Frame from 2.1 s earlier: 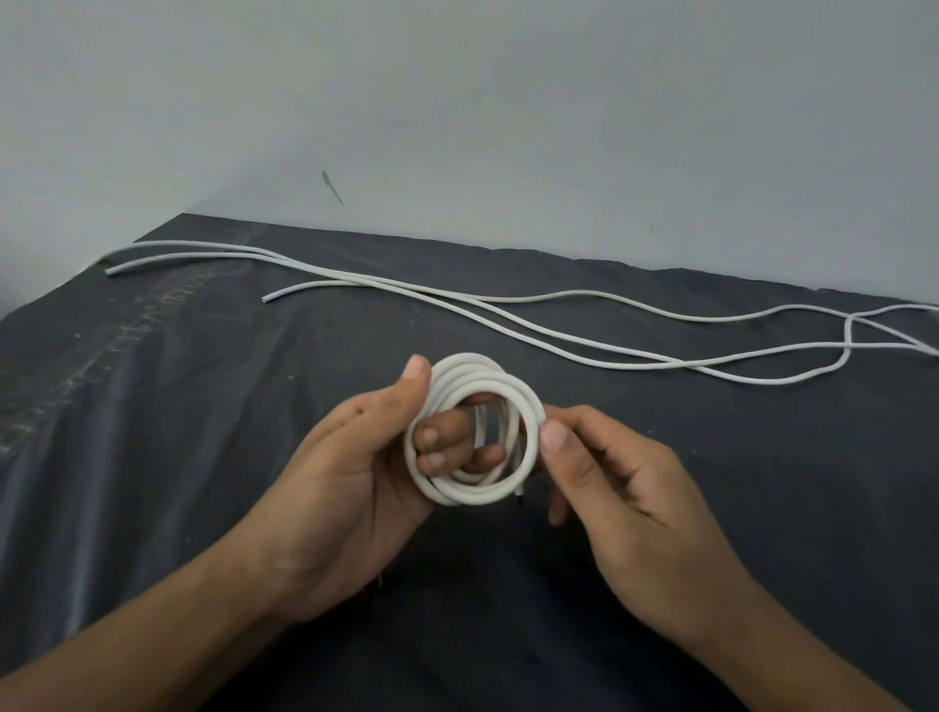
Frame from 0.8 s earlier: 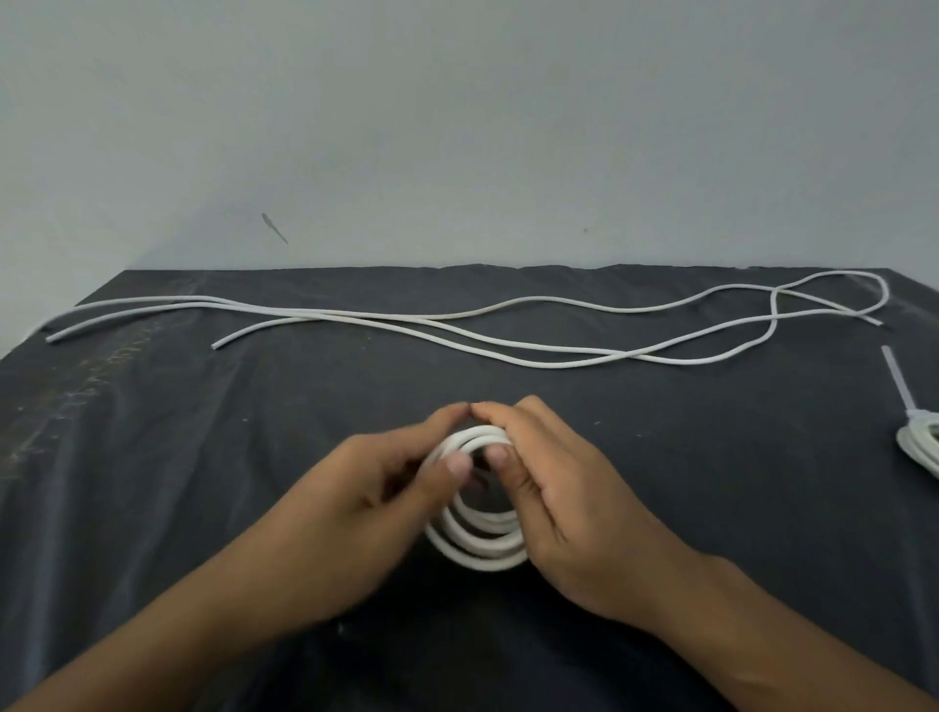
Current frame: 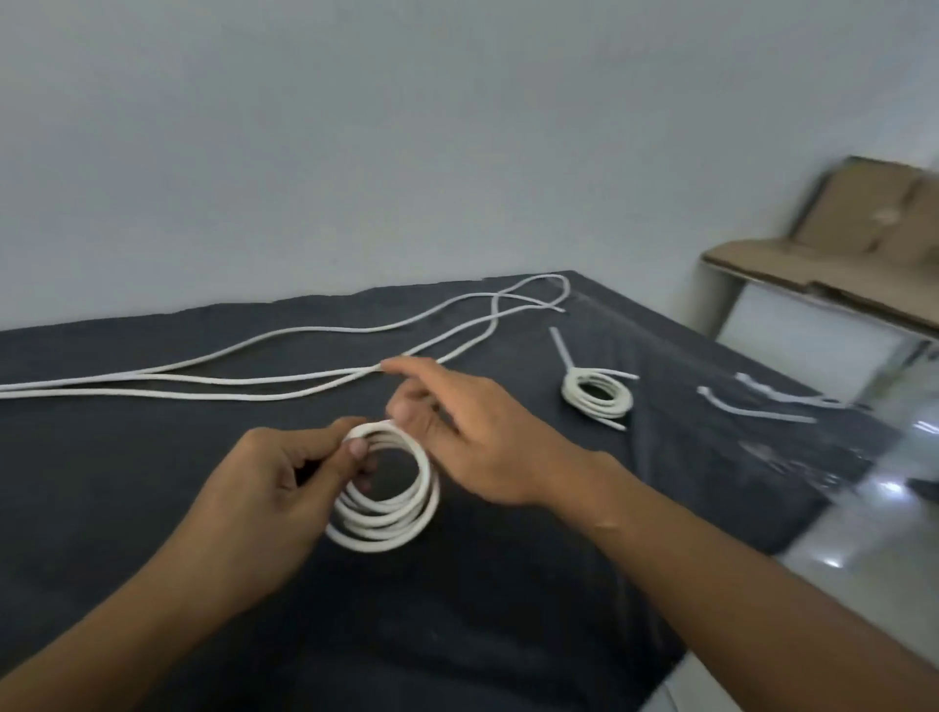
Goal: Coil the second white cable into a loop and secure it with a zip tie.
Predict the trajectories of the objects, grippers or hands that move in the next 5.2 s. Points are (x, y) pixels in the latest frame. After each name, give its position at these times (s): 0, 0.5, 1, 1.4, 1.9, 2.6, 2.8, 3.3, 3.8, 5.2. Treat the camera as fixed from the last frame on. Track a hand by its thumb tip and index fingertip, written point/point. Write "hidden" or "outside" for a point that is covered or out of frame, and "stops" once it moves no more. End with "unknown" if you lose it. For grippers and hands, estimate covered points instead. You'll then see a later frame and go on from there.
white cable: (381, 487) (582, 491) (421, 467) (132, 511) (87, 561) (65, 576) (78, 584) (82, 595) (85, 602) (83, 611)
white zip tie: (751, 411) (727, 402) (623, 350) outside outside outside outside outside outside (28, 541)
left hand: (367, 445)/(402, 446) (552, 442)/(572, 472) (398, 427)/(421, 429) (98, 479)/(135, 467) (60, 503)/(106, 464) (66, 506)/(97, 443) (72, 512)/(105, 450) (84, 512)/(119, 459) (87, 511)/(130, 458) (81, 503)/(114, 478)
right hand: (388, 402)/(379, 363) (732, 408)/(737, 421) (623, 331)/(627, 342) (206, 465)/(207, 455) (96, 523)/(93, 517) (110, 485)/(100, 486) (117, 474)/(91, 471) (89, 485)/(86, 453) (98, 473)/(91, 451) (147, 511)/(124, 493)

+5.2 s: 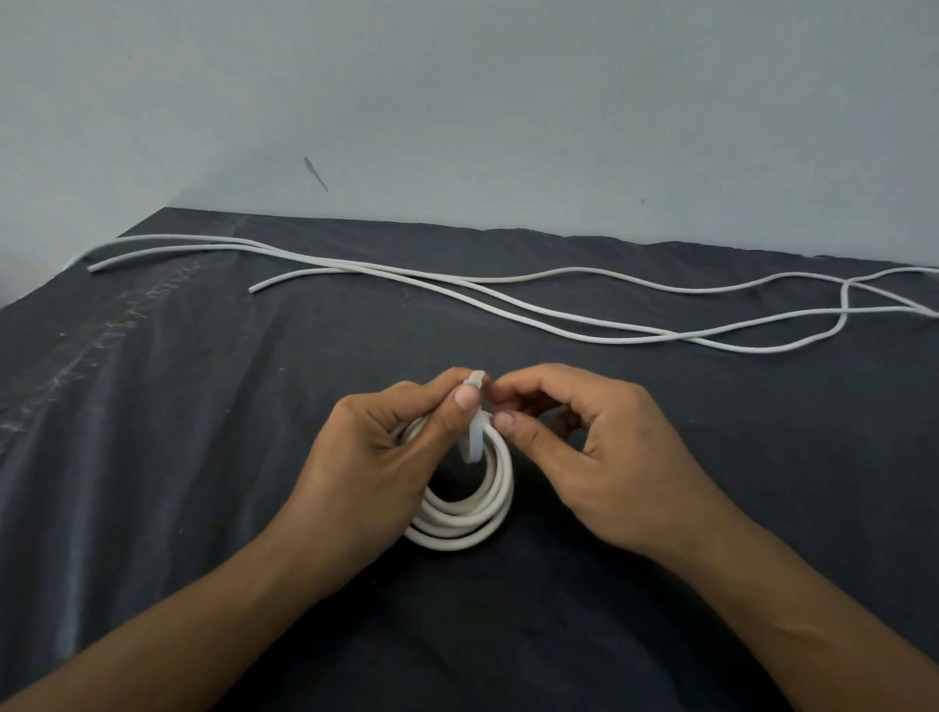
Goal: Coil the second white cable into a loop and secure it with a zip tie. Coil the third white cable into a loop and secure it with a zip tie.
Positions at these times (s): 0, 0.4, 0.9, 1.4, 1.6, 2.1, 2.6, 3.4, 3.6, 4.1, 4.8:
white cable: (458, 492) (459, 478) (459, 495) (468, 500) (465, 499) (465, 430) (770, 424) (917, 474) (907, 471) stops
white zip tie: (475, 423) (468, 420) (478, 433) (527, 380) (513, 385) (470, 315) (726, 322) (879, 394) stops
left hand: (473, 393)/(503, 379) (462, 389)/(484, 371) (482, 407)/(511, 397) (503, 419)/(521, 425) (496, 418)/(522, 418) (465, 375)/(492, 353) (503, 433)/(530, 399) (508, 448)/(539, 408) (502, 434)/(531, 398) (349, 339)/(357, 328) (282, 290)/(271, 293)
right hand: (498, 416)/(482, 392) (517, 416)/(508, 417) (491, 398)/(471, 359) (588, 317)/(566, 354) (508, 380)/(494, 382) (477, 433)/(468, 379) (809, 389)/(828, 401) outside outside (529, 344)/(537, 349) (456, 320)/(458, 320)

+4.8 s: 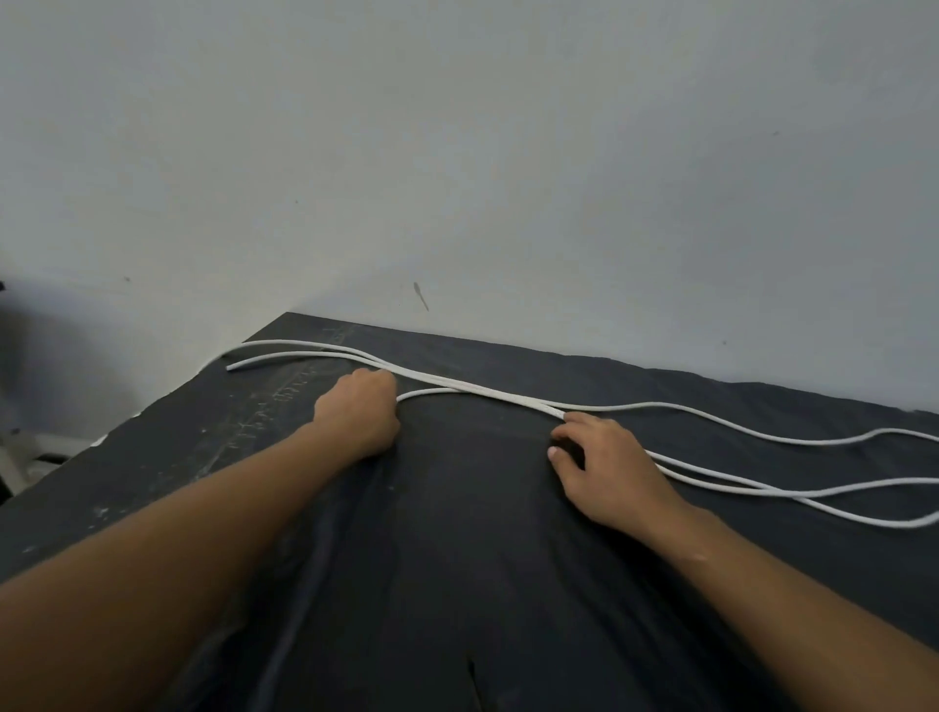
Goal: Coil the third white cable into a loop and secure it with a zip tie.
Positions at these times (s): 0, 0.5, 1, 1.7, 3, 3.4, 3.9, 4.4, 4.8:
white cable: (653, 405) (669, 411) (575, 444) (600, 480) (514, 550) (574, 498) (464, 437) (483, 523) (536, 540)
left hand: (390, 402)/(381, 404) (520, 448)/(532, 472) (405, 337)/(427, 340) (558, 530)/(586, 578) (493, 471)/(505, 489) (566, 532)/(597, 592) (451, 424)/(462, 435) (533, 503)/(545, 535) (573, 545)/(622, 600)
right hand: (552, 449)/(550, 447) (520, 458)/(521, 438) (631, 492)/(622, 493) (614, 509)/(600, 497) (570, 567)/(551, 572) (605, 539)/(619, 517) (657, 505)/(653, 507) (548, 593)/(521, 574) (632, 506)/(650, 503)

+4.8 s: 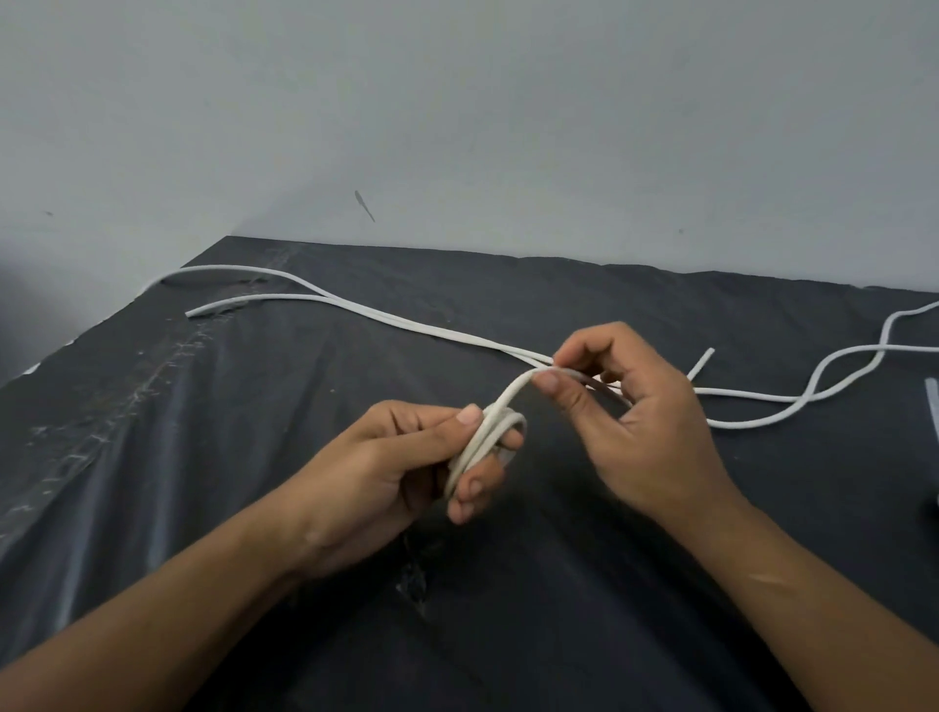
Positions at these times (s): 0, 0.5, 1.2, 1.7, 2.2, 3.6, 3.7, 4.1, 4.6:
white cable: (487, 433) (411, 343) (473, 412) (490, 428) (434, 361) (479, 380) (482, 386) (487, 409) (499, 429)
left hand: (478, 411)/(523, 454) (365, 311)/(411, 309) (465, 412)/(503, 427) (454, 389)/(521, 410) (391, 336)/(450, 335) (432, 371)/(479, 396) (439, 375)/(479, 402) (467, 414)/(487, 373) (475, 400)/(509, 370)
right hand: (538, 373)/(557, 369) (547, 407)/(519, 392) (512, 391)/(507, 375) (543, 384)/(536, 383) (478, 466)/(445, 417) (498, 423)/(501, 352) (498, 423)/(503, 351) (484, 434)/(504, 350) (499, 408)/(516, 382)

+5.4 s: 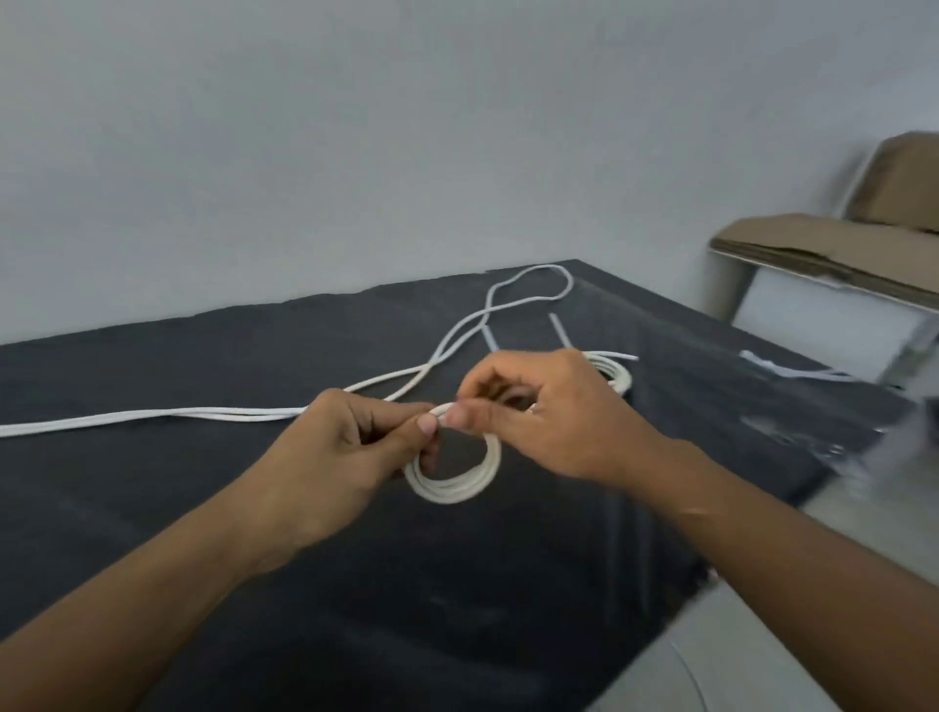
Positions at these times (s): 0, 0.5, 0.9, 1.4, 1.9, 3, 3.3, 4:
white cable: (452, 457) (638, 431) (635, 420) (527, 415) (151, 445) (95, 531) (92, 541) (96, 539)
white zip tie: (792, 371) (767, 362) (757, 357) (695, 297) (47, 432) (7, 484) (18, 489) (61, 510)
left hand: (451, 411)/(455, 454) (610, 392)/(633, 417) (608, 387)/(631, 409) (499, 384)/(523, 406) (123, 428)/(173, 423) (102, 492)/(131, 443) (107, 494)/(137, 443) (119, 484)/(149, 446)
right hand: (445, 404)/(459, 406) (766, 374)/(764, 356) (767, 353)/(768, 371) (721, 246)/(715, 259) (216, 398)/(232, 383) (123, 454)/(104, 420) (124, 462)/(104, 445) (139, 457)/(122, 450)

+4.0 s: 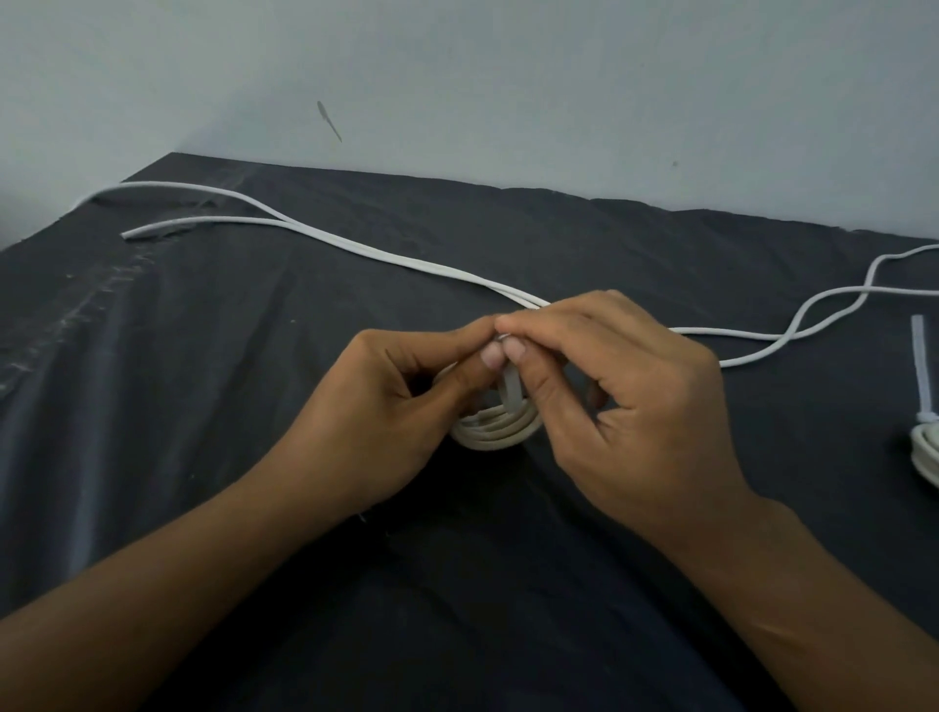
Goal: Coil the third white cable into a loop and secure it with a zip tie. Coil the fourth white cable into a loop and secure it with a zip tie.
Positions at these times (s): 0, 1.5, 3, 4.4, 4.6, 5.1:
white cable: (493, 414) (468, 377) (839, 465) stops
long white cable: (491, 286) (491, 286) (491, 286) (361, 171) (411, 201) (369, 361)
white zip tie: (511, 379) (464, 250) (836, 381) stops
left hand: (506, 356)/(538, 325) (471, 321)/(495, 307) (345, 310)/(352, 291) (176, 211)/(203, 249) (201, 212)/(224, 205) (322, 248)/(359, 265)
right hand: (525, 333)/(509, 318) (517, 394)/(518, 318) (540, 303)/(547, 313) (489, 201)/(503, 210) (539, 246)/(540, 252) (431, 357)/(408, 354)

